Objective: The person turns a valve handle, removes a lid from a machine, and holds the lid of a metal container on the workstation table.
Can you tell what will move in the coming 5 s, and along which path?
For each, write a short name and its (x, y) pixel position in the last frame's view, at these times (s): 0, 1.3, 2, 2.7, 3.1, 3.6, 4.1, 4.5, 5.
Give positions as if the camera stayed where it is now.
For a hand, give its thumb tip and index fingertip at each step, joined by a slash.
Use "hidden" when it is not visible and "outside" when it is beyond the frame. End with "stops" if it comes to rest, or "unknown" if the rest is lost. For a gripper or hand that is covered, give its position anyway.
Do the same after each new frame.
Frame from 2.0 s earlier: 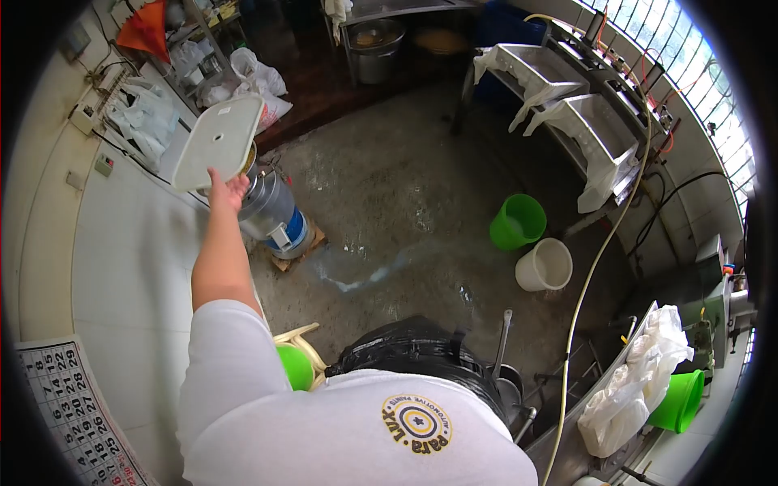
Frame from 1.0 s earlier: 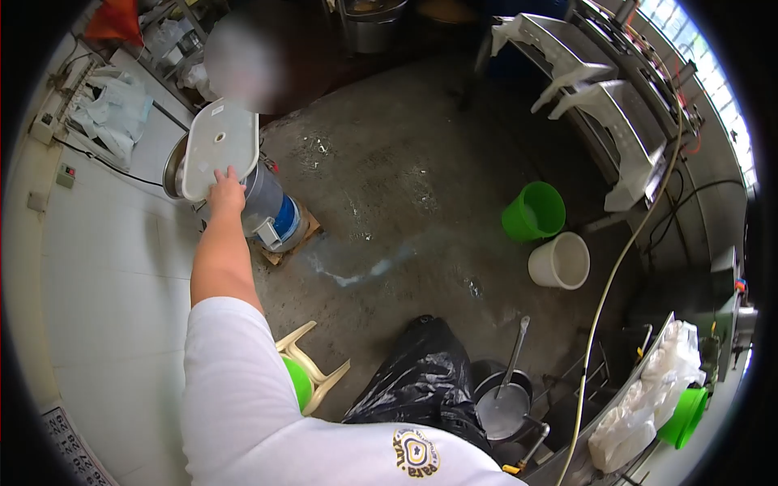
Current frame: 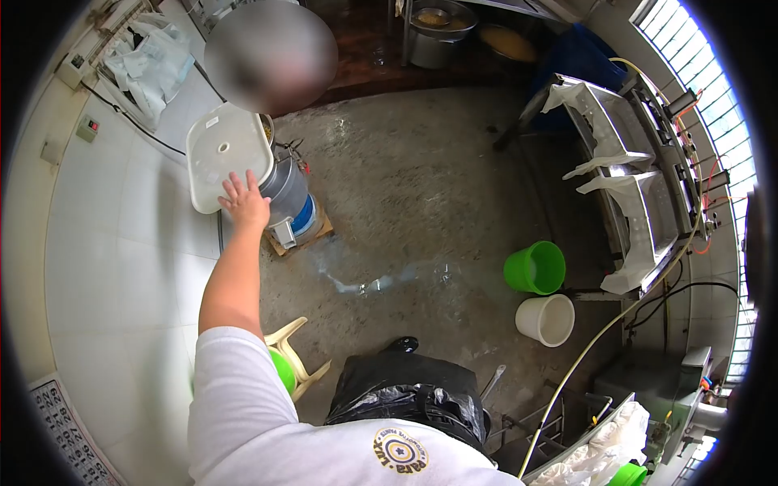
white rectangular plastic lid: (227, 153) (226, 148) (370, 52) (511, 30) (522, 19) (564, 10) stops
left hand: (266, 198)/(249, 168) (216, 180)/(220, 191) (351, 54)/(351, 60) outside/(494, 2) outside (510, 0)/(510, 6) (542, 19)/(540, 23) (566, 42)/(563, 44) (503, 35)/(505, 38)
right hand: (514, 428)/(519, 428) (566, 228)/(566, 230) (522, 75)/(521, 81) (552, 41)/(556, 45) (560, 17)/(559, 18) (572, 1)/(571, 4) (549, 36)/(546, 40) (554, 59)/(552, 65) (456, 46)/(451, 53)

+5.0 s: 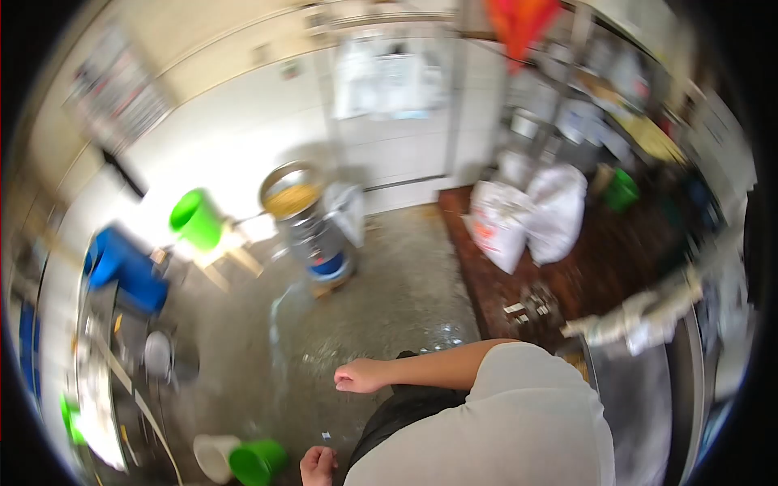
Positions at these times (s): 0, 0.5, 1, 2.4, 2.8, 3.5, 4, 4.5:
left hand: (331, 452)/(336, 456) (275, 371)/(272, 380) (205, 370)/(203, 377) (129, 327)/(134, 332) (136, 347)/(140, 353) (129, 338)/(133, 345) (127, 347)/(132, 353) (107, 346)/(110, 348)
right hand: (341, 389)/(342, 384) (328, 362)/(333, 358) (250, 348)/(255, 345) (131, 288)/(134, 288) (124, 295)/(127, 296) (80, 303)/(79, 301) (88, 305)/(86, 305) (88, 307)/(86, 308)

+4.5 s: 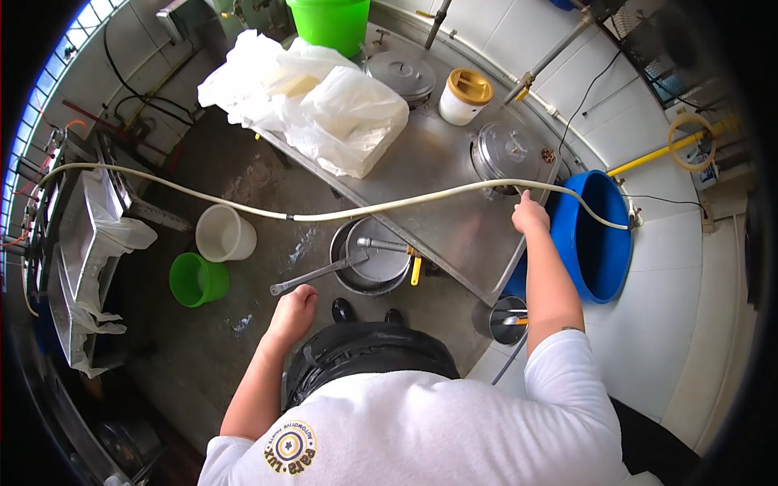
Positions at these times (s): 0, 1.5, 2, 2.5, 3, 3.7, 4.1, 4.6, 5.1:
left hand: (316, 296)/(315, 293) (426, 358)/(415, 352) (422, 355)/(412, 349) (429, 358)/(420, 350) stops

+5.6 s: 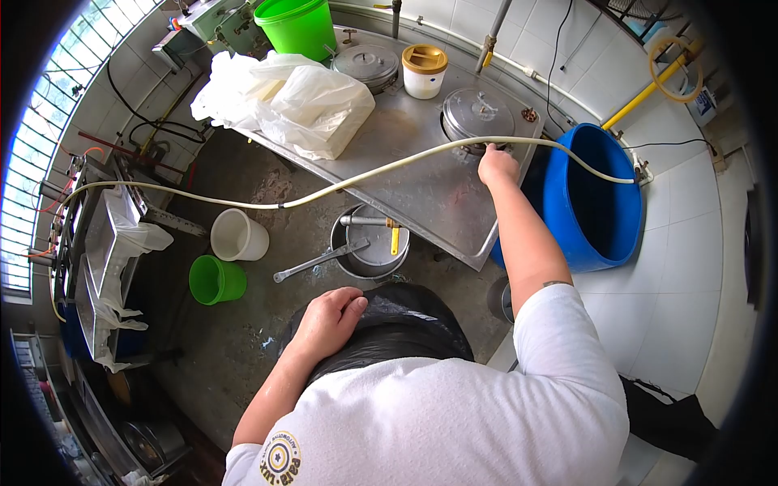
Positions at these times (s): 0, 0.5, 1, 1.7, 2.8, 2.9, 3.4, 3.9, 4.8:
right hand: (493, 149)/(495, 150) (493, 149)/(495, 150) (493, 154)/(495, 147) (493, 153)/(495, 147) (483, 156)/(486, 144) (481, 151)/(491, 135) (487, 151)/(488, 143) (486, 151)/(485, 138) (490, 151)/(489, 143)

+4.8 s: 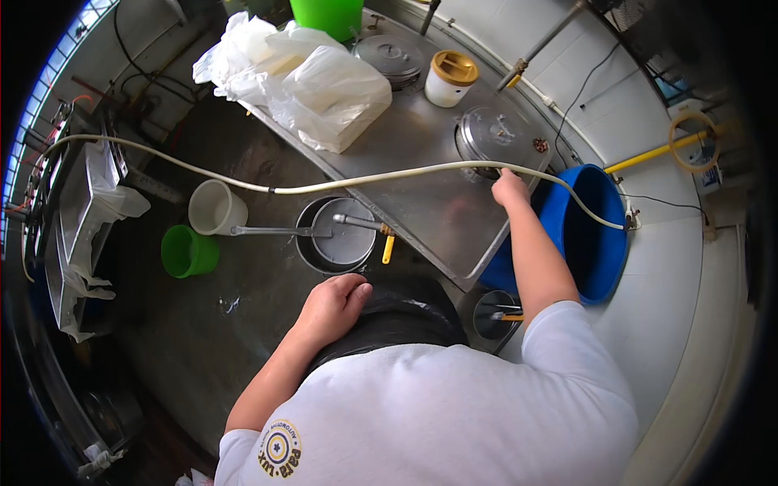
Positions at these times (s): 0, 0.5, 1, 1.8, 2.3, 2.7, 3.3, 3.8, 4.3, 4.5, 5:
left hand: (368, 286)/(365, 281) (440, 318)/(427, 313) (465, 325)/(452, 318) (429, 307)/(418, 300) (397, 299)/(390, 293) (393, 303)/(387, 294) unknown

